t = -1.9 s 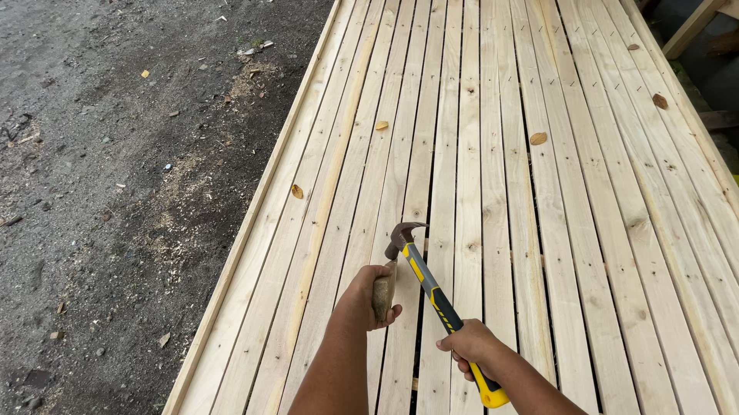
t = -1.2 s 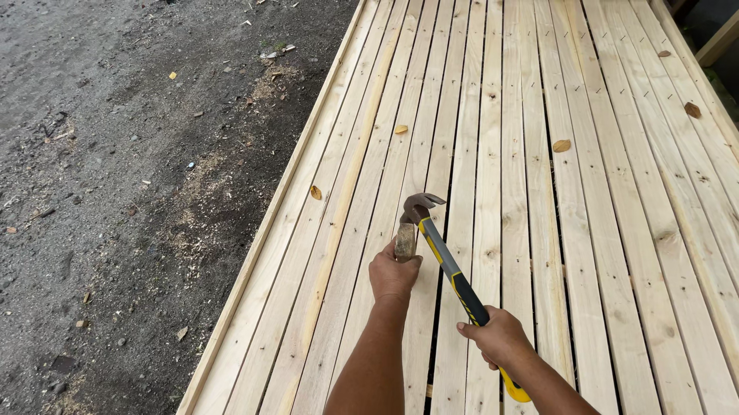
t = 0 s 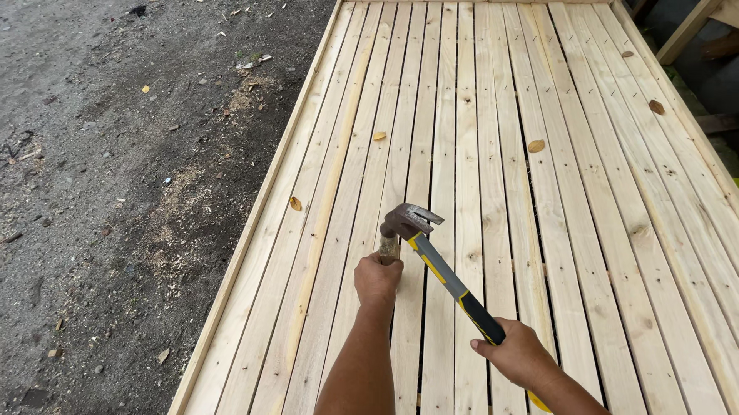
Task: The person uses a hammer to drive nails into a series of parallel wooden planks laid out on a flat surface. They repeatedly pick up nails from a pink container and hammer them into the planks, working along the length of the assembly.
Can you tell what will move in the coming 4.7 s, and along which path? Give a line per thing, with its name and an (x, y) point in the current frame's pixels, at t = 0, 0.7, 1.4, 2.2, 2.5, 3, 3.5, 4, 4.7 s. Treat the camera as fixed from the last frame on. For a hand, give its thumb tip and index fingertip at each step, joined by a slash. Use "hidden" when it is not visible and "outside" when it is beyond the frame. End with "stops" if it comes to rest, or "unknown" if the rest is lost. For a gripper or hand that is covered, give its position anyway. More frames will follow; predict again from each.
claw hammer with yellow and black handle: (457, 290) (460, 295) (470, 306) (474, 307) (485, 294) (494, 245) (482, 266) (465, 309) (457, 303)
wooden wedge: (388, 249) (390, 251) (407, 253) (397, 253) (396, 252) (396, 252) (400, 258) stops
left hand: (399, 264)/(392, 260) (399, 267)/(392, 264) (416, 264)/(404, 248) (407, 268)/(392, 251) (407, 268)/(388, 252) (407, 270)/(389, 252) (407, 279)/(395, 257) stops
right hand: (472, 344)/(489, 351) (477, 352)/(491, 356) (476, 358)/(485, 351) (475, 352)/(493, 362) (480, 337)/(498, 352) (475, 286)/(491, 301) (465, 301)/(480, 315) (468, 354)/(486, 363) (448, 328)/(463, 339)

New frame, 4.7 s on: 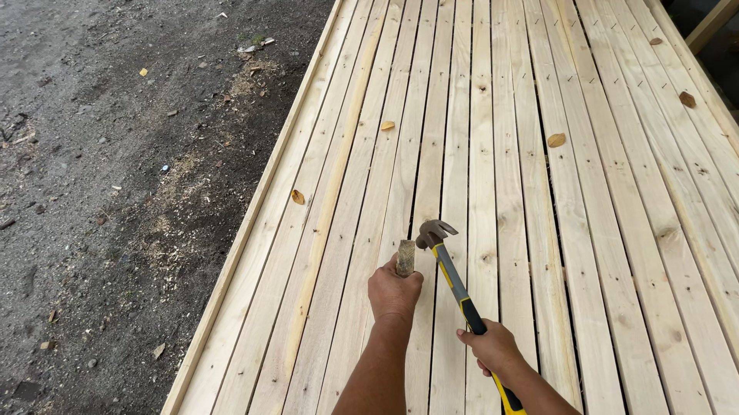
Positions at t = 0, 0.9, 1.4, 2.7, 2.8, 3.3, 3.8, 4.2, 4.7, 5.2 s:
claw hammer with yellow and black handle: (465, 305) (499, 230) (483, 307) (467, 321) (468, 321) (464, 322) (452, 336) (452, 330) (453, 337) (463, 335)
wooden wedge: (405, 257) (408, 257) (409, 256) (409, 250) (410, 250) (436, 312) (428, 305) (427, 305) (423, 310) (406, 303)
left hand: (414, 278)/(399, 256) (416, 278)/(401, 257) (418, 279)/(397, 258) (425, 265)/(394, 247) (428, 266)/(397, 233) (443, 280)/(415, 273) (438, 298)/(432, 296) (440, 310)/(418, 294) (435, 312)/(415, 297) (417, 280)/(412, 293)
right hand: (456, 331)/(471, 343) (470, 269)/(479, 282) (468, 328)/(481, 338) (463, 356)/(473, 364) (462, 353)/(472, 363) (452, 345)/(465, 357) (435, 353)/(447, 367) (439, 333)/(442, 357) (435, 338)/(451, 366) (443, 340)/(467, 366)

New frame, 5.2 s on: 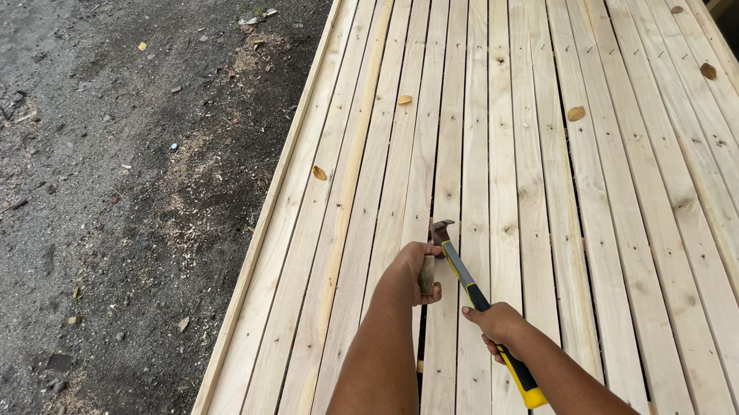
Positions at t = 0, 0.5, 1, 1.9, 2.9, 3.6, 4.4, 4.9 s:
claw hammer with yellow and black handle: (480, 304) (473, 304) (471, 310) (478, 315) (471, 318) (465, 211) (463, 245) (450, 309)
wooden wedge: (426, 274) (439, 258) (445, 282) (392, 276) (379, 223) (384, 227) (390, 227) (395, 249)
left hand: (437, 252)/(432, 265) (448, 231)/(447, 250) (456, 284)/(448, 286) (394, 262)/(401, 280) (384, 231)/(373, 212) (382, 238)/(377, 236) (393, 244)/(389, 243) (401, 259)/(394, 251)
right hand: (461, 309)/(485, 332) (456, 299)/(477, 331) (458, 299)/(469, 336) (461, 309)/(481, 340) (457, 330)/(473, 355) (435, 239)/(447, 245) (445, 287)/(461, 291) (445, 343)/(458, 347)

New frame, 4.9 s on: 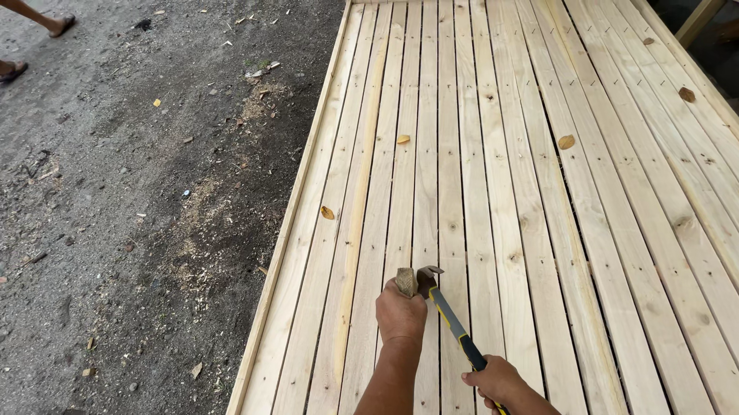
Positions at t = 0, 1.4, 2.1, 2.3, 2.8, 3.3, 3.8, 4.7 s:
claw hammer with yellow and black handle: (464, 340) (472, 341) (474, 259) (471, 281) (487, 275) (470, 271) (477, 261) (473, 303)
wooden wedge: (404, 282) (406, 286) (406, 269) (408, 262) (406, 260) (405, 259) (404, 261) (405, 268)
right hand: (462, 376)/(476, 380) (469, 386)/(485, 387) (459, 292)/(472, 301) (460, 313)/(474, 322) (472, 314)/(484, 323) (460, 307)/(474, 313) (467, 299)/(483, 308) (469, 334)/(478, 336)

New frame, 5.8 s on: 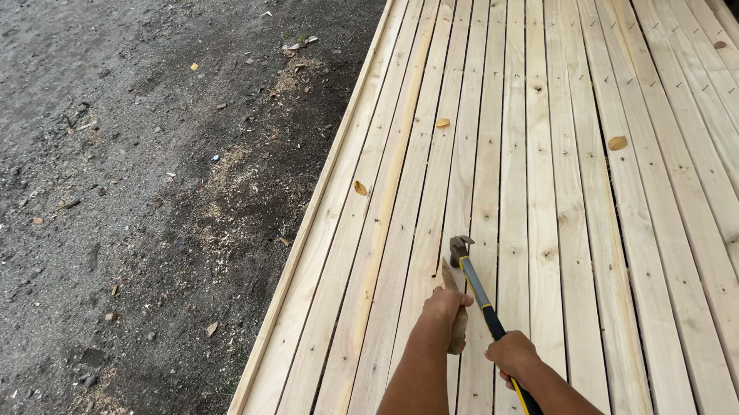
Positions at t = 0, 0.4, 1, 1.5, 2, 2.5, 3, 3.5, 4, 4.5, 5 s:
claw hammer with yellow and black handle: (491, 317) (494, 322) (491, 320) (489, 323) (483, 323) (471, 287) (470, 272) (473, 256) (477, 259) (471, 309) (470, 305)
wooden wedge: (455, 304) (447, 306) (417, 285) (393, 305) (404, 254) (408, 248) (409, 248) (410, 247) (412, 250) (406, 266) (413, 268)
left hand: (471, 300)/(456, 301) (462, 294)/(452, 305) (432, 289)/(419, 278) (404, 301)/(399, 306) (409, 267)/(402, 264) (414, 259)/(413, 262) (414, 259)/(412, 262) (417, 260)/(416, 262) (418, 263)/(415, 265) (410, 280)/(411, 282) (417, 289)/(417, 282)
right hand: (488, 352)/(497, 359) (488, 359)/(498, 364) (486, 357)/(495, 364) (483, 364)/(495, 369) (476, 363)/(489, 369) (466, 320)/(478, 329) (457, 303)/(470, 312) (460, 291)/(472, 300) (462, 291)/(474, 299) (464, 346)/(474, 350) (465, 343)/(473, 347)

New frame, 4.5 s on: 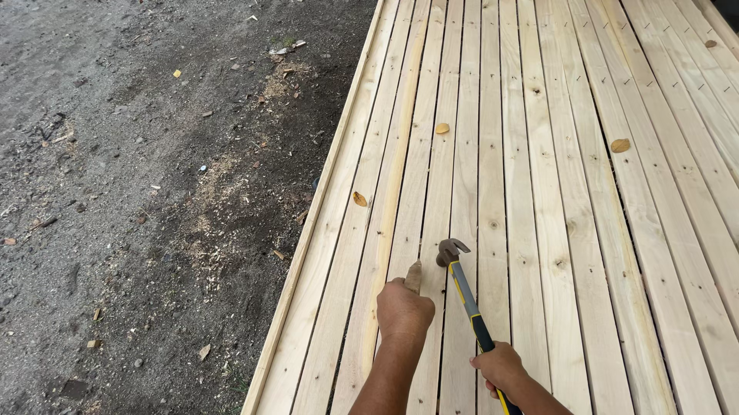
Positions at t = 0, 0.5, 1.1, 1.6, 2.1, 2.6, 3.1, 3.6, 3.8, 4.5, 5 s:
claw hammer with yellow and black handle: (477, 319) (476, 315) (478, 317) (479, 320) (480, 323) (454, 295) (456, 273) (454, 277) (459, 311) (459, 288) (461, 296)
wooden wedge: (412, 280) (420, 283) (377, 274) (374, 270) (372, 269) (379, 264) (384, 258) (386, 255) (387, 256) hidden hidden
left hand: (417, 296)/(418, 297) (426, 306)/(425, 297) (376, 303)/(368, 281) (368, 291)/(365, 277) (366, 288)/(362, 275) (378, 280)/(372, 273) (393, 272)/(383, 270) (390, 258)/(380, 264) (391, 261)/(381, 265) (391, 259)/(385, 262) (393, 259)/(387, 263)
right hand: (472, 359)/(483, 363) (473, 356)/(481, 359) (472, 358)/(482, 360) (477, 362)/(487, 364) (478, 366)/(487, 368) (440, 327)/(454, 331) (448, 308)/(460, 309) (448, 312)/(459, 314) (462, 348)/(475, 351) (455, 315)/(468, 319) (456, 323)/(467, 325)

